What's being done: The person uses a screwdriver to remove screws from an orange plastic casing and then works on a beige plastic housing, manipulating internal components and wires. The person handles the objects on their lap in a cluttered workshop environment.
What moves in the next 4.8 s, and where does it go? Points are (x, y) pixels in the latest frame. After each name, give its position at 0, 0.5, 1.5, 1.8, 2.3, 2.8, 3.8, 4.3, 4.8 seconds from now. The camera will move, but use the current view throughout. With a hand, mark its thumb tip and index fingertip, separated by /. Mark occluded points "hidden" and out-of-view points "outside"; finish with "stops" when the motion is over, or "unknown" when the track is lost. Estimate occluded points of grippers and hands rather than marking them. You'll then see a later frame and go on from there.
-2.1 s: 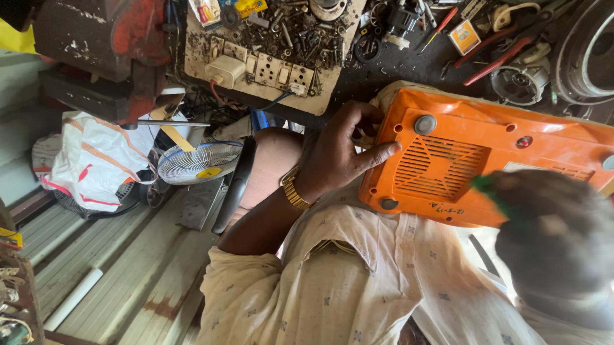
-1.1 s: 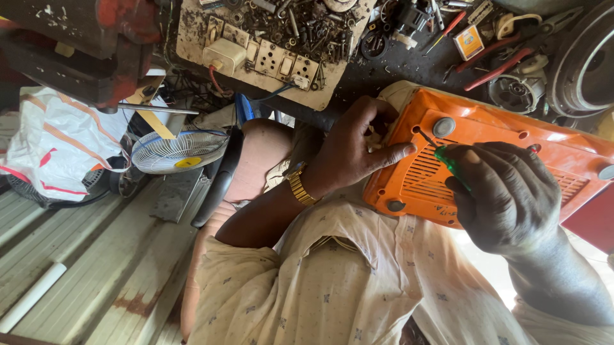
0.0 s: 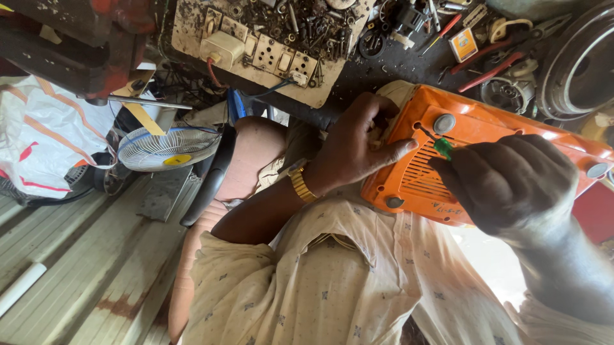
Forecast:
orange plastic appliance casing: (483, 139) (461, 128) (431, 166) (434, 170) (434, 176) (432, 174) (426, 185) (426, 183) (431, 180)
green-handled screwdriver: (442, 147) (428, 144) (440, 143) (431, 145) (416, 130) (414, 128) (406, 128) (391, 127) (403, 129)
left hand: (412, 148)/(394, 111) (413, 150)/(392, 101) (413, 151)/(390, 99) (414, 149)/(390, 98) (411, 144)/(385, 83) (410, 147)/(383, 82) (402, 148)/(395, 85) (409, 140)/(378, 67) (409, 142)/(384, 74)
right hand: (434, 164)/(460, 154) (423, 170)/(442, 143) (432, 147)/(451, 127) (434, 162)/(437, 152) (459, 147)/(462, 164) (457, 137)/(463, 154) (436, 146)/(444, 153) (423, 148)/(416, 144) (439, 146)/(445, 153)

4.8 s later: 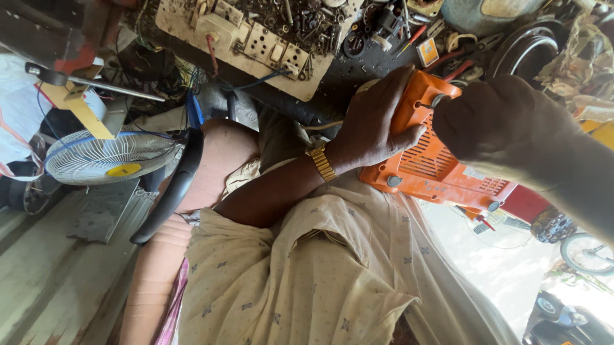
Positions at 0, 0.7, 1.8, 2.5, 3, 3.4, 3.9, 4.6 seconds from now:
orange plastic appliance casing: (443, 159) (442, 160) (442, 164) (449, 154) (454, 137) (449, 151) (450, 151) (464, 149)
green-handled screwdriver: (429, 108) (425, 108) (433, 116) (513, 205) (470, 204) (460, 213) (456, 205) (482, 217)
left hand: (421, 128)/(406, 65) (419, 127)/(404, 68) (424, 127)/(410, 67) (408, 117)/(403, 69) (430, 86)/(441, 35) (431, 106)/(458, 80) (438, 105)/(463, 80) (446, 104)/(475, 79)
right hand: (460, 122)/(469, 125) (458, 123)/(451, 115) (446, 114)/(453, 119) (506, 207)/(520, 204) (460, 202)/(477, 198) (452, 210)/(462, 203) (448, 204)/(459, 199) (474, 212)/(476, 210)

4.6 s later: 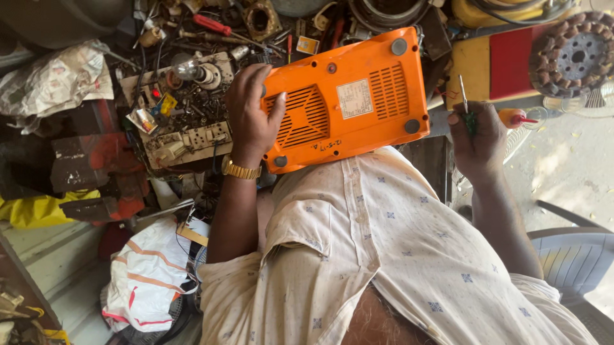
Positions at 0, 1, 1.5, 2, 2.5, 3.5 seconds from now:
orange plastic appliance casing: (341, 101) (357, 110) (354, 115) (324, 114) (327, 118) (348, 115)
green-handled screwdriver: (469, 117) (429, 149) (434, 142) (385, 132) (339, 141) (370, 134)
left hand: (281, 94)/(268, 67) (296, 103)/(276, 73) (296, 106)/(272, 79) (267, 119)/(242, 97) (234, 139)/(228, 135) (198, 123)/(197, 130)
right hand: (451, 120)/(457, 114) (417, 154)/(418, 130) (418, 156)/(429, 139) (380, 141)/(384, 128) (343, 135)/(338, 128) (369, 124)/(366, 115)

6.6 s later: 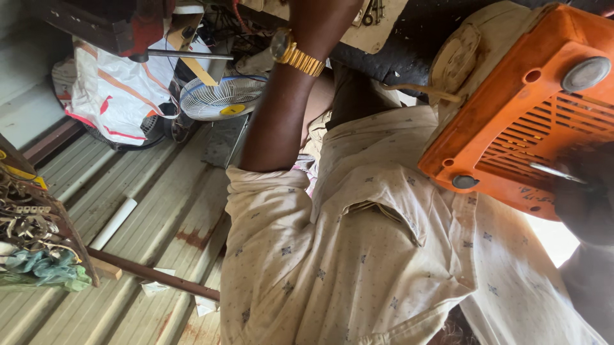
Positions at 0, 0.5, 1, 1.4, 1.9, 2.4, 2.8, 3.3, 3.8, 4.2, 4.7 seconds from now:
orange plastic appliance casing: (542, 115) (540, 119) outside outside outside outside outside outside outside outside outside
green-handled screwdriver: (564, 176) (556, 176) (576, 167) (611, 226) outside outside outside outside outside outside outside
right hand: (553, 177)/(574, 163) (556, 173)/(568, 154) (589, 158)/outside (604, 209)/outside outside outside outside outside outside outside (612, 182)/outside

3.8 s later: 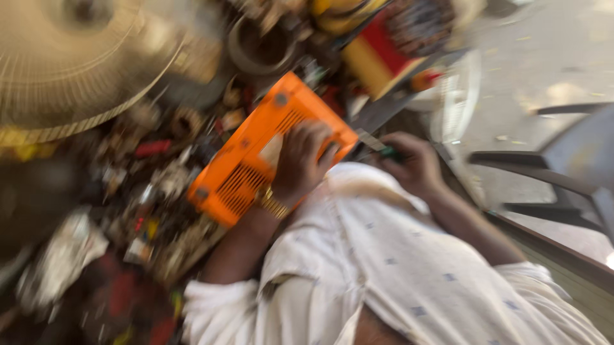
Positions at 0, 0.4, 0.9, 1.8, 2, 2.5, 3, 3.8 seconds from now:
orange plastic appliance casing: (267, 151) (264, 145) (272, 140) (268, 147) (264, 148) stops
green-handled screwdriver: (386, 150) (398, 156) (392, 161) (379, 156) (371, 148) (373, 145) (410, 130) (381, 150)
right hand: (378, 159)/(377, 147) (389, 162)/(389, 156) (383, 167)/(382, 162) (365, 159)/(369, 153) (358, 154)/(361, 145) (362, 155)/(364, 141) (402, 133)/(406, 124) (393, 167)/(403, 135)

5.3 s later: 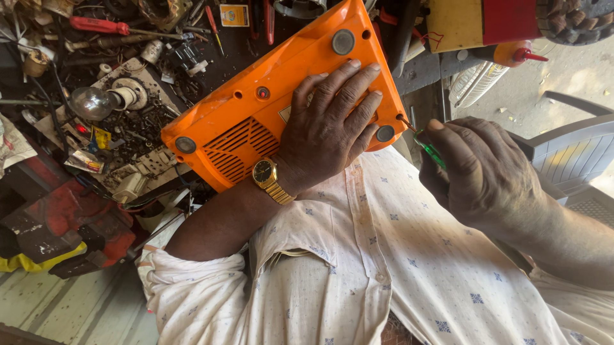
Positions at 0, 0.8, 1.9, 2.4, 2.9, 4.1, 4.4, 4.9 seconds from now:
orange plastic appliance casing: (284, 101) (290, 115) (323, 107) (323, 104) (323, 103) (288, 98) (283, 95) (279, 97)
green-handled screwdriver: (428, 149) (433, 144) (508, 112) (519, 108) (498, 120) (407, 116) (423, 111) (416, 105)
left hand: (378, 130)/(376, 92) (379, 132)/(381, 102) (394, 137)/(391, 98) (393, 139)/(390, 92) (394, 143)/(390, 92) (369, 103)/(372, 78) (370, 111)/(370, 77) (371, 105)/(368, 74)
right hand: (422, 148)/(436, 126) (431, 166)/(440, 138) (511, 124)/(517, 125) (513, 126)/(518, 124) (504, 138)/(503, 125) (433, 139)/(424, 125) (425, 128)/(451, 121) (420, 124)/(446, 122)

